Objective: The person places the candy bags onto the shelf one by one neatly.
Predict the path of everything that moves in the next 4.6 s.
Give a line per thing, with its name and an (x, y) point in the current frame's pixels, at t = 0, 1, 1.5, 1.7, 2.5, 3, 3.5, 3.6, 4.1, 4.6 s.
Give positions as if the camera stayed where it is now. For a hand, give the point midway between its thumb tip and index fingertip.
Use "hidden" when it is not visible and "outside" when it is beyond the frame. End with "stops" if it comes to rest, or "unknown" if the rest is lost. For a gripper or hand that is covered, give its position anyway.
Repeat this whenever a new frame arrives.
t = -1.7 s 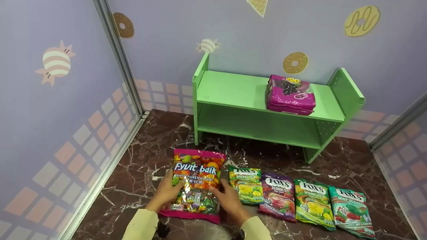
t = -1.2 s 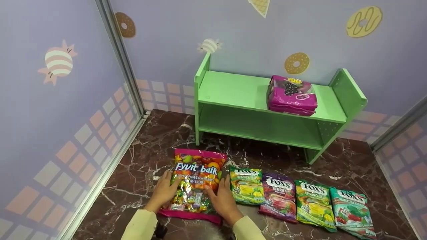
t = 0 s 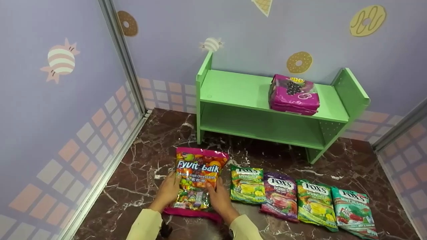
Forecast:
large pink assorted fruit candy bag: (197, 183) (199, 181) (203, 179) (205, 178) (213, 173) (216, 169) (220, 166) (221, 165) (223, 162) (227, 157)
left hand: (176, 170) (182, 169) (185, 166) (186, 165) (192, 159) (195, 156) (198, 153) (198, 153) (200, 150) (204, 146)

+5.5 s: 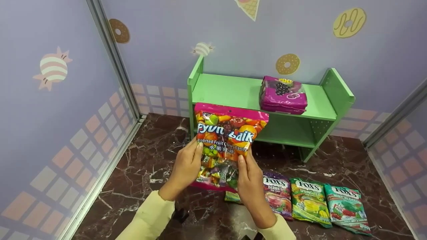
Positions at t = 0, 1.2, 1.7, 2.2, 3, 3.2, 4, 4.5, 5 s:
large pink assorted fruit candy bag: (225, 147) (225, 135) (226, 130) (226, 123) (227, 113) (227, 109) (227, 101) (227, 96) (228, 92)
left hand: (202, 137) (202, 122) (205, 118) (206, 110) (205, 105) (205, 102) (204, 91) (205, 85) (206, 79)
right hand: (241, 145) (241, 129) (242, 122) (243, 114) (243, 104) (243, 102) (242, 94) (243, 88) (243, 84)

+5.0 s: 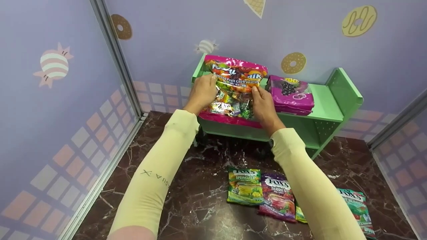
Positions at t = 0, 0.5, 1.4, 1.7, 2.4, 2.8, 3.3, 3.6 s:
left hand: (211, 78) (212, 76) (212, 74) (212, 75) (213, 75) (213, 74) (215, 71) (221, 71)
right hand: (248, 83) (247, 80) (247, 79) (247, 80) (246, 80) (247, 80) (250, 72) (254, 70)

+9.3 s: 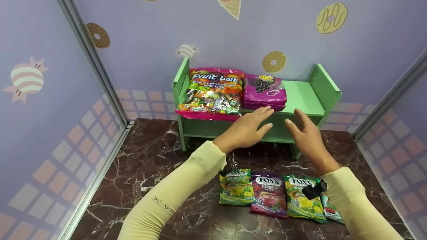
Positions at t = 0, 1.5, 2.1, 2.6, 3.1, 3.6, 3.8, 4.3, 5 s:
right hand: (288, 111) (289, 137) (283, 150) (280, 160) (278, 169) (277, 175) (276, 176) stops

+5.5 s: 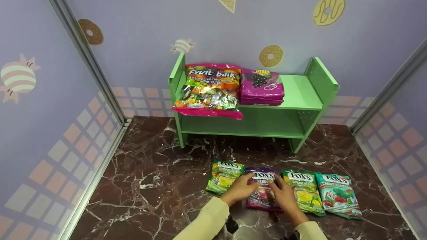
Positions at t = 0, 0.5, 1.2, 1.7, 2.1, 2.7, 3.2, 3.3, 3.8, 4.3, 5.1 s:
purple Fox's Berries candy bag: (264, 189) (262, 189) (262, 189) (262, 189) (262, 188) (263, 187) (265, 185) (265, 184) (269, 180) (272, 175) (279, 166)
left hand: (254, 175) (253, 177) (253, 184) (254, 188) (255, 187) (255, 185) (258, 181) (258, 180) (261, 175) (264, 171) (270, 162)
right hand: (270, 175) (271, 177) (268, 184) (267, 186) (268, 186) (266, 184) (268, 181) (268, 179) (272, 176) (276, 172) (283, 163)

